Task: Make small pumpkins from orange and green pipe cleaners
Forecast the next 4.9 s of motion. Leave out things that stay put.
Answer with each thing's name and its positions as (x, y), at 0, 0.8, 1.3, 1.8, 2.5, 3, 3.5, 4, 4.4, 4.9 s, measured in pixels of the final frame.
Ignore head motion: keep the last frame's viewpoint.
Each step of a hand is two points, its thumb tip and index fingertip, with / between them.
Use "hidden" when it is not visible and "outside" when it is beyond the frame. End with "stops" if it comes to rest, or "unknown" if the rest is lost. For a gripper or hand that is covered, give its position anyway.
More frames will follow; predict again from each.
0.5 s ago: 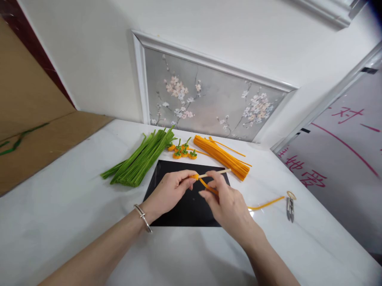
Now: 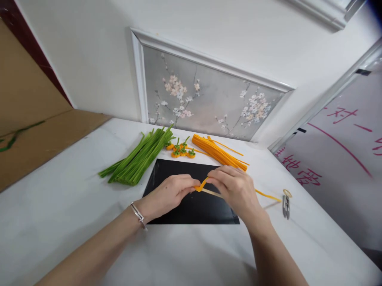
thin wooden stick: (212, 193) (212, 176) (211, 187) (221, 192) (215, 177) (211, 179) (204, 176) (209, 192) (218, 196) (211, 179)
orange pipe cleaner: (203, 184) (201, 192) (206, 183) (207, 184) (199, 179) (206, 189) (191, 191) (201, 182) (204, 187) (200, 189)
left hand: (195, 187)/(203, 189) (192, 178)/(203, 170) (192, 183)/(204, 184) (196, 185)/(207, 186) (193, 179)/(204, 176) (195, 183)/(200, 184) (189, 178)/(195, 178) (194, 186)/(198, 190) (197, 188)/(211, 181) (193, 178)/(202, 177)
right hand: (209, 179)/(208, 178) (201, 202)/(202, 207) (212, 180)/(209, 179) (212, 180)/(211, 188) (209, 176)/(207, 177) (205, 177)/(202, 181) (195, 199)/(197, 206) (205, 178)/(204, 177) (208, 180)/(208, 186) (201, 199)/(211, 211)

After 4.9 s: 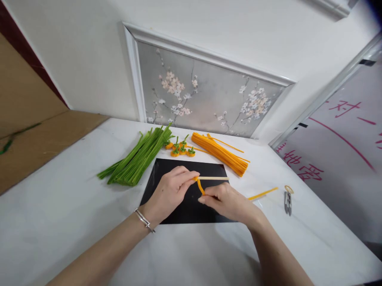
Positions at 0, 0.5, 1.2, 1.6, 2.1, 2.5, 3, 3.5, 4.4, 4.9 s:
thin wooden stick: (211, 178) (202, 182) (221, 195) (213, 181) (202, 179) (217, 194) (217, 186) (209, 180) (213, 192) (203, 180)
orange pipe cleaner: (201, 188) (201, 188) (205, 188) (202, 190) (201, 184) (206, 182) (201, 184) (203, 185) (206, 192) (196, 194)
left hand: (193, 178)/(202, 176) (193, 181)/(201, 180) (203, 189)/(210, 184) (196, 181)/(204, 177) (194, 179)/(200, 174) (201, 188)/(206, 186) (198, 183)/(208, 177) (194, 183)/(201, 184) (197, 190)/(199, 193) (189, 183)/(191, 185)
right hand: (201, 198)/(212, 210) (206, 189)/(205, 192) (206, 179)/(221, 190) (205, 188)/(207, 202) (206, 187)/(203, 190) (211, 177)/(209, 178) (204, 190)/(210, 199) (209, 178)/(204, 187) (206, 177)/(209, 179) (205, 201)/(209, 208)

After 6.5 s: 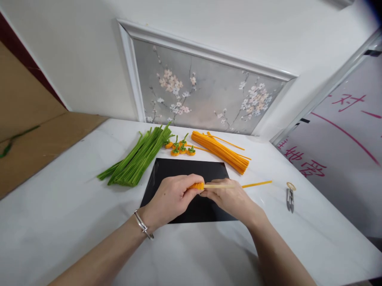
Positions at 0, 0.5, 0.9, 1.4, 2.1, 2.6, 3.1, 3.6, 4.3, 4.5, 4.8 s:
thin wooden stick: (216, 186) (212, 179) (211, 176) (212, 187) (215, 180) (208, 175) (206, 174) (200, 172) (206, 184) (209, 187) (215, 191)
orange pipe cleaner: (199, 187) (201, 188) (202, 193) (205, 184) (204, 184) (202, 191) (208, 207) (194, 188) (200, 179) (201, 180) (203, 184)
left hand: (196, 187)/(204, 188) (199, 182)/(202, 185) (195, 180)/(201, 181) (199, 189)/(202, 190) (200, 184)/(202, 182) (194, 180)/(200, 177) (193, 182)/(195, 186) (188, 177)/(195, 178) (191, 184)/(194, 186) (192, 185)/(197, 187) (195, 187)/(204, 180)
right hand: (204, 190)/(206, 197) (204, 195)/(213, 203) (208, 208)/(222, 221) (212, 177)/(209, 180) (208, 190)/(214, 199) (205, 193)/(206, 190) (206, 181)/(208, 170) (204, 197)/(206, 207) (206, 172)/(203, 172) (207, 173)/(205, 178) (208, 177)/(207, 184)

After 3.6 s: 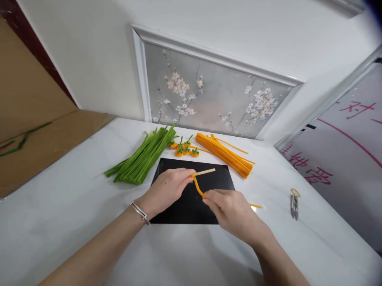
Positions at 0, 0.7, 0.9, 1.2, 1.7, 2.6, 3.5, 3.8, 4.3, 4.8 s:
thin wooden stick: (204, 172) (210, 185) (213, 188) (219, 193) (211, 177) (216, 192) (210, 177) (207, 179) (212, 190) (214, 193)
orange pipe cleaner: (198, 188) (204, 179) (205, 180) (207, 185) (204, 193) (208, 182) (202, 191) (200, 189) (207, 183) (208, 183)
left hand: (192, 178)/(199, 178) (195, 184)/(198, 186) (196, 186)/(201, 187) (200, 188)/(208, 181) (196, 180)/(201, 179) (201, 190)/(203, 192) (197, 181)/(203, 175) (195, 181)/(199, 178) (197, 186)/(200, 189) (203, 190)/(205, 192)
right hand: (207, 198)/(209, 208) (211, 173)/(207, 173) (211, 174)/(209, 179) (212, 178)/(210, 185) (207, 204)/(212, 212) (213, 173)/(211, 175) (205, 201)/(214, 208) (208, 198)/(211, 203) (214, 177)/(210, 176) (215, 175)/(211, 178)

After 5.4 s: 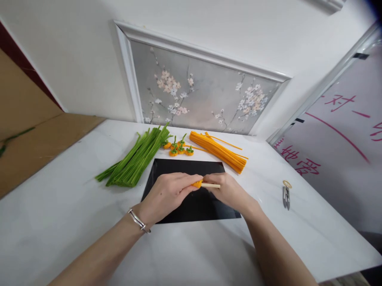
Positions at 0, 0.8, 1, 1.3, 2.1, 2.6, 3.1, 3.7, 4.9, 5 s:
thin wooden stick: (210, 185) (196, 167) (197, 172) (200, 181) (208, 181) (201, 177) (206, 183) (210, 183) (210, 190) (210, 190)
left hand: (196, 185)/(205, 180) (187, 174)/(191, 172) (186, 175)/(192, 174) (190, 183)/(197, 181) (193, 183)/(202, 178) (189, 178)/(192, 179) (190, 184)/(197, 171) (196, 184)/(203, 176) (201, 189)/(199, 190) (201, 189)/(200, 188)
right hand: (204, 183)/(203, 191) (203, 193)/(203, 201) (203, 194)/(205, 202) (208, 174)/(205, 175) (204, 189)/(209, 198) (200, 201)/(208, 211) (207, 174)/(204, 175) (207, 180)/(209, 188) (208, 172)/(209, 178) (209, 171)/(210, 178)

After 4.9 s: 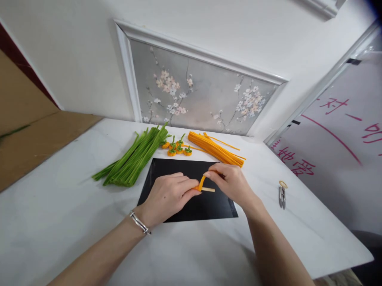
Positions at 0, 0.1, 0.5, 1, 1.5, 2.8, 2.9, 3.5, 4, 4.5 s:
thin wooden stick: (208, 190) (208, 190) (205, 181) (200, 172) (201, 179) (202, 175) (200, 175) (201, 183) (209, 186) (203, 173)
orange pipe cleaner: (202, 183) (202, 182) (196, 182) (194, 185) (198, 182) (198, 182) (197, 183) (197, 183) (202, 184) (196, 177)
left hand: (199, 189)/(197, 189) (199, 188)/(198, 188) (194, 182)/(199, 177) (188, 176)/(193, 171) (194, 184)/(196, 176) (193, 178)/(198, 174) (193, 178)/(196, 175) (195, 185)/(200, 180) (197, 187)/(202, 188) (193, 179)/(201, 171)
right hand: (206, 172)/(207, 177) (207, 171)/(208, 177) (203, 182)/(208, 192) (201, 198)/(203, 206) (207, 180)/(205, 184) (201, 192)/(206, 201) (201, 192)/(205, 201) (201, 184)/(202, 188) (205, 172)/(208, 179) (203, 181)/(204, 192)

